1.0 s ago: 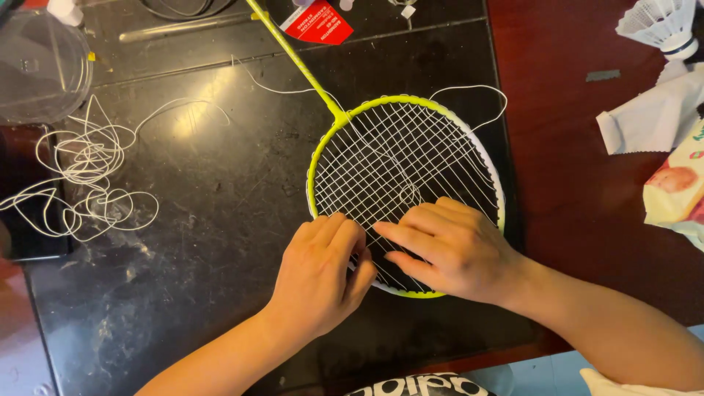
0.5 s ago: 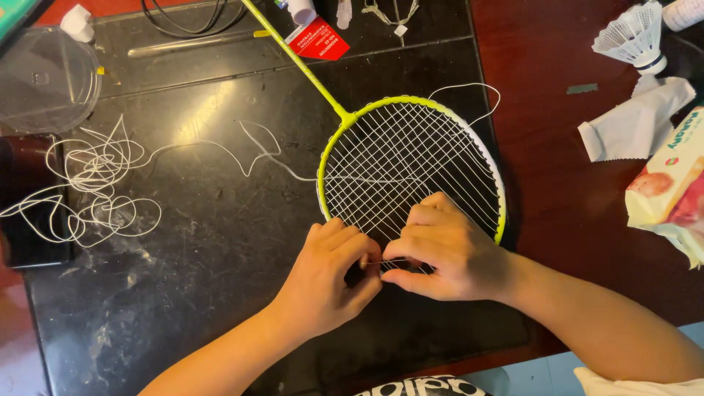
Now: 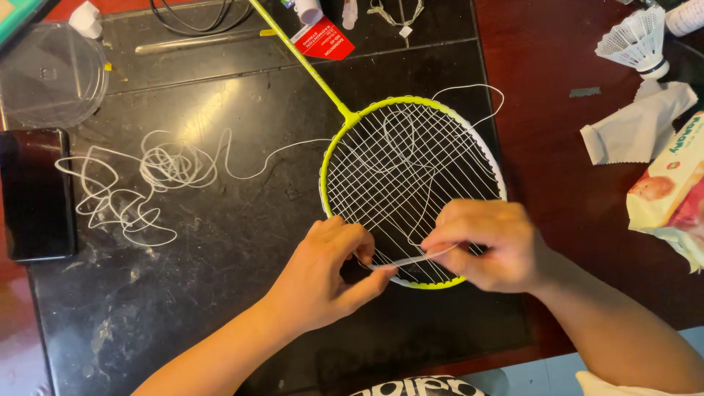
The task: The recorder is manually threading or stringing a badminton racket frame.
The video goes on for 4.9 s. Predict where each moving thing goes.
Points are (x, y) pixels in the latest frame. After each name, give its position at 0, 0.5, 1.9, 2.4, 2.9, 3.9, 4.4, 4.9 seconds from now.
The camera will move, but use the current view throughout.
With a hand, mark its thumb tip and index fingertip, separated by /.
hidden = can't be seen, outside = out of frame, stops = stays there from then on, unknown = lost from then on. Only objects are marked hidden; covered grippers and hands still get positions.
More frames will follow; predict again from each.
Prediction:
yellow and white badminton racket: (412, 191) (410, 193) (409, 198) (401, 203) (397, 204) (400, 203) (402, 198) (397, 200)
long white racket string: (171, 176) (193, 176) (201, 180) (205, 176) (209, 182) (273, 176) (369, 179) (379, 190)
left hand: (389, 276)/(367, 260) (397, 307)/(397, 276) (348, 337)/(348, 308) (240, 331)/(246, 301) (303, 299)/(298, 285) (342, 296)/(346, 271) (35, 383)/(33, 379) (352, 289)/(345, 257)
right hand: (435, 243)/(438, 236) (403, 290)/(411, 280) (378, 310)/(373, 300) (378, 282)/(376, 274) (377, 284)/(374, 267) (367, 276)/(364, 267) (366, 268)/(363, 262) (363, 271)/(363, 264)

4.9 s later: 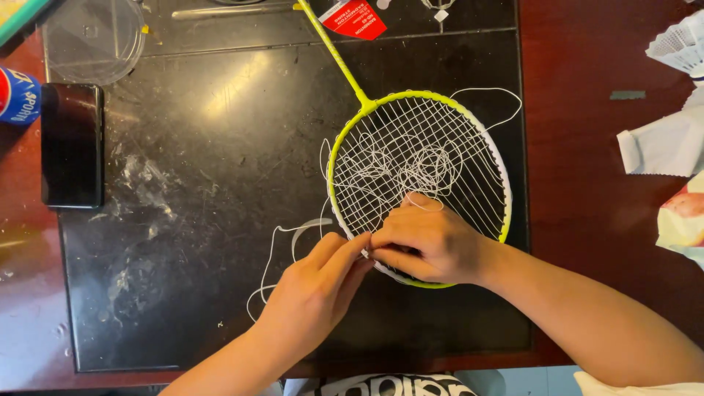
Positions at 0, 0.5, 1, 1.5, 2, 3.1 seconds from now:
long white racket string: (401, 176) (449, 177) (459, 181) (467, 185) (436, 176) (422, 178)
left hand: (364, 271)/(361, 239) (52, 306)/(44, 301) (363, 262)/(361, 242) (231, 246)/(226, 249) (232, 303)/(215, 264) (345, 273)/(338, 259)

